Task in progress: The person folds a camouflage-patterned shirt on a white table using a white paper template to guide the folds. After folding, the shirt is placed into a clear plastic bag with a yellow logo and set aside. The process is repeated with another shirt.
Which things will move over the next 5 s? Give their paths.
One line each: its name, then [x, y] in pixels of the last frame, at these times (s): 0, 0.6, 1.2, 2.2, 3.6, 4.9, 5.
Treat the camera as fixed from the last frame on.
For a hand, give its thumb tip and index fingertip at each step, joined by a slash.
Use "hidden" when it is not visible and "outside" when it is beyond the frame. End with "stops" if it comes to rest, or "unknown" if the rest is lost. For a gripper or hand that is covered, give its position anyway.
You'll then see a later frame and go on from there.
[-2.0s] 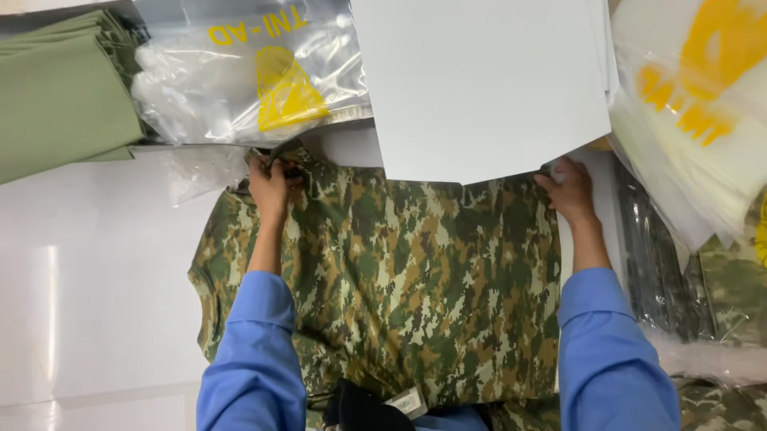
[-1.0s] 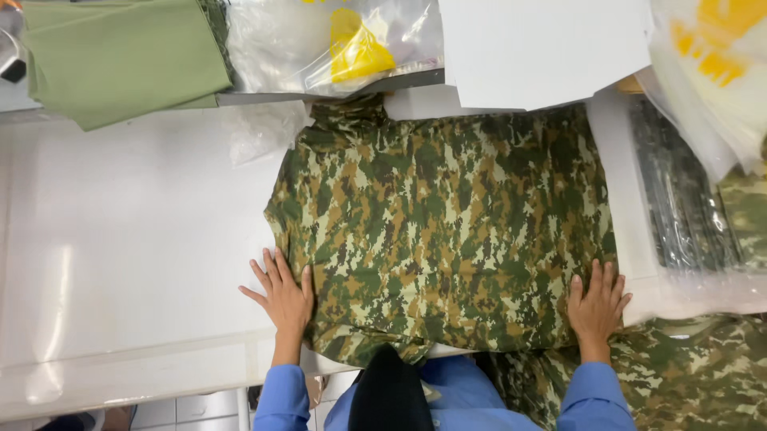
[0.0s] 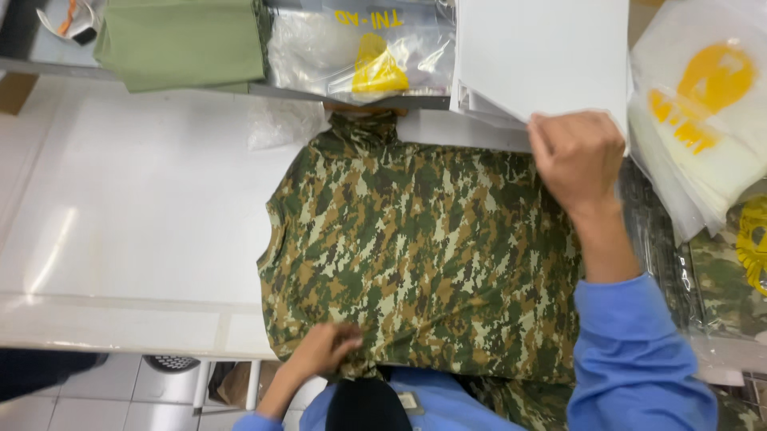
camouflage shirt: [431, 257] [481, 221] [481, 221] [481, 221] [481, 221] [438, 243] [442, 241]
white cardboard template sheet: [542, 57] [414, 251] [361, 241] [356, 234] [350, 238] [281, 217] [281, 217]
left hand: [357, 348]/[357, 345] [320, 253]/[320, 246] [273, 277]/[269, 283] [268, 292]/[265, 294] [304, 281]/[308, 282] [338, 235]/[320, 210] [349, 232]/[335, 209]
right hand: [526, 129]/[528, 138] [480, 255]/[488, 240] [416, 249]/[426, 233] [419, 247]/[426, 238] [361, 389]/[354, 377] [560, 276]/[562, 270] [550, 272]/[550, 265]

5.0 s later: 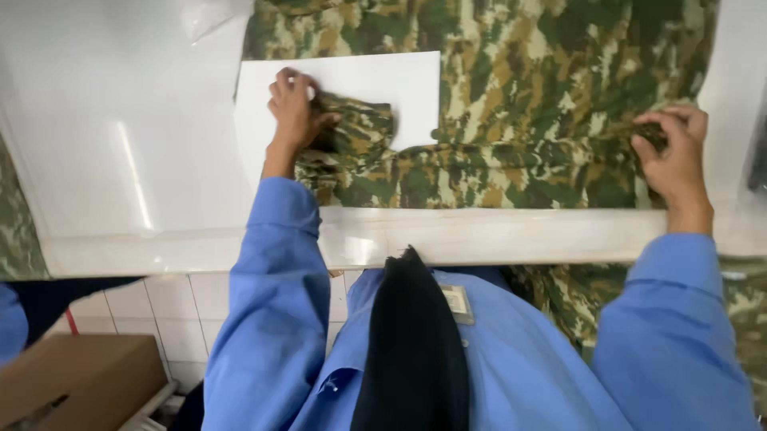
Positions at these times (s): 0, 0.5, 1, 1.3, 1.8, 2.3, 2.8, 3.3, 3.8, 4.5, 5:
camouflage shirt: [479, 102] [490, 98] [472, 112] [443, 135] [412, 128] [422, 127] [438, 108] [395, 110] [376, 117] [364, 115] [374, 121]
left hand: [341, 118]/[315, 89] outside [286, 133]/[302, 118] [267, 149]/[265, 150] [288, 129]/[292, 130] [291, 134]/[291, 133] [292, 139]/[295, 139] [273, 140]/[262, 132] [272, 136]/[245, 127] [263, 136]/[236, 131] [268, 138]/[250, 133]
right hand: [634, 139]/[636, 127] outside [742, 75]/[718, 65] [465, 91]/[453, 83] [301, 155]/[295, 143] [284, 122]/[290, 124] outside [265, 115]/[262, 120] [258, 122]/[256, 121] [250, 120]/[260, 125] [272, 116]/[266, 129]

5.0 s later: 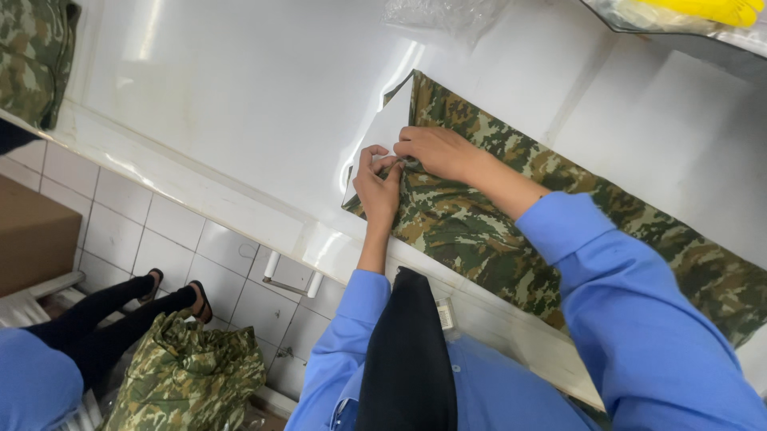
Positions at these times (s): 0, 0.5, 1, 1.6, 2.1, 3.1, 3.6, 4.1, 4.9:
camouflage shirt: [509, 215] [529, 238] [535, 235] [543, 240] [524, 232] [527, 233] [518, 233] [687, 339] [552, 218]
left hand: [400, 173]/[388, 162] [408, 168]/[403, 133] [475, 216]/[483, 204] [474, 240]/[477, 232] [476, 220]/[473, 218] [477, 232]/[479, 230] [486, 228]/[490, 225] [502, 207]/[500, 180] [455, 189]/[467, 160]
right hand: [418, 158]/[405, 166] [657, 328]/[679, 318] [696, 319]/[697, 313] [680, 330]/[684, 333] [703, 331]/[704, 318] [666, 339]/[676, 336] [684, 297]/[701, 311] outside [649, 227]/[660, 218]

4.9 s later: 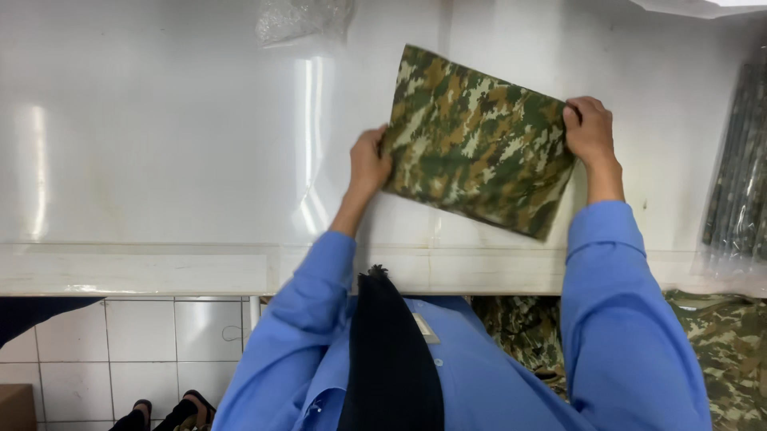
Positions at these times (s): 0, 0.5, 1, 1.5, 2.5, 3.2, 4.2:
camouflage shirt: [479, 141] [414, 150] [419, 181] [415, 183] [413, 181] [413, 174] [411, 168]
left hand: [389, 152]/[388, 123] [381, 230]/[360, 222] [365, 106]/[347, 98] [354, 102]/[355, 82] [364, 80]/[353, 75] [353, 81]/[360, 76] [363, 89]/[342, 78]
right hand: [554, 112]/[559, 102] [480, 231]/[485, 221] [470, 94]/[480, 93] [478, 100]/[478, 81] [474, 96]/[479, 100] [473, 94]/[476, 86] [478, 96]/[489, 90]

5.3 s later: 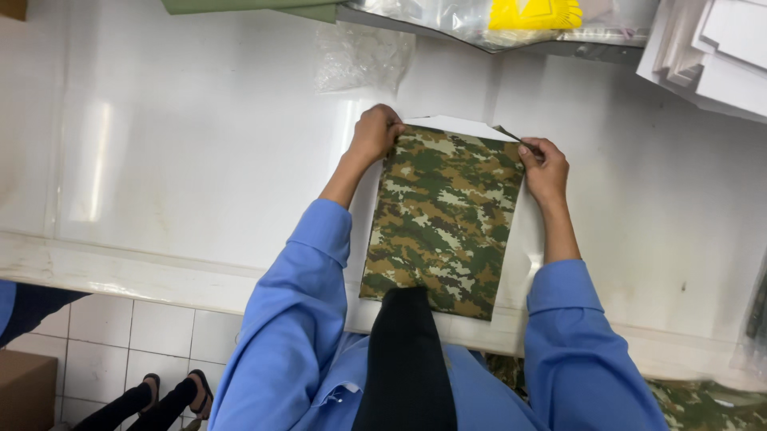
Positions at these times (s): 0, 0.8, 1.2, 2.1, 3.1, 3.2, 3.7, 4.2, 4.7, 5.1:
camouflage shirt: [443, 221] [438, 230] [400, 219] [504, 249] stops
white cardboard template sheet: [453, 126] [428, 141] [332, 169] [515, 342] stops
clear plastic bag with yellow logo: hidden hidden hidden outside outside outside [535, 228] [462, 193] [443, 182] [450, 207]
left hand: [412, 130]/[410, 131] [377, 168]/[378, 159] [304, 217]/[302, 213] [463, 330]/[492, 298] [476, 250]/[469, 207] [490, 261]/[482, 217] [496, 243]/[479, 227] [438, 226]/[429, 188] [544, 271]/[540, 226] [544, 252]/[538, 252]
right hand: [518, 149]/[522, 144] [500, 128]/[505, 125] [532, 313]/[539, 319] [732, 261]/[724, 248] outside outside [556, 268]/[545, 271] [545, 234]/[572, 233] [534, 237]/[537, 237] [522, 264]/[531, 275]

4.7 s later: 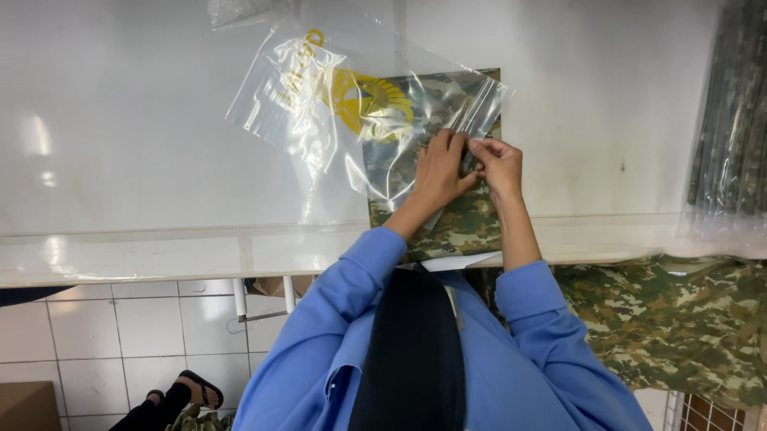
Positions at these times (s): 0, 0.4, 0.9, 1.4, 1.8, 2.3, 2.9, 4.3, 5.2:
camouflage shirt: [434, 165] [434, 165] [434, 165] [434, 165] [434, 165] [434, 165] [434, 165] [434, 165] [447, 135]
white cardboard template sheet: [458, 261] [458, 261] [458, 261] [458, 261] [458, 261] [458, 261] [458, 261] [458, 261] [465, 232]
clear plastic bag with yellow logo: [366, 108] [370, 127] [378, 122] [378, 117] [366, 118] [362, 26] [363, 7] [452, 15] [441, 109]
left hand: [483, 180]/[471, 134] [471, 155]/[468, 158] [420, 126]/[421, 131] [481, 200]/[487, 197] [424, 235]/[414, 207] [330, 123]/[302, 88] [407, 134]/[390, 107] [413, 108]/[420, 99] [380, 241]/[372, 242]
right hand: [469, 148]/[472, 149] [457, 175]/[468, 185] [480, 168]/[487, 191] [436, 194]/[426, 175] [444, 210]/[424, 191] [451, 71]/[456, 24] [455, 94]/[453, 54] [514, 112]/[514, 108] [520, 222]/[524, 219]

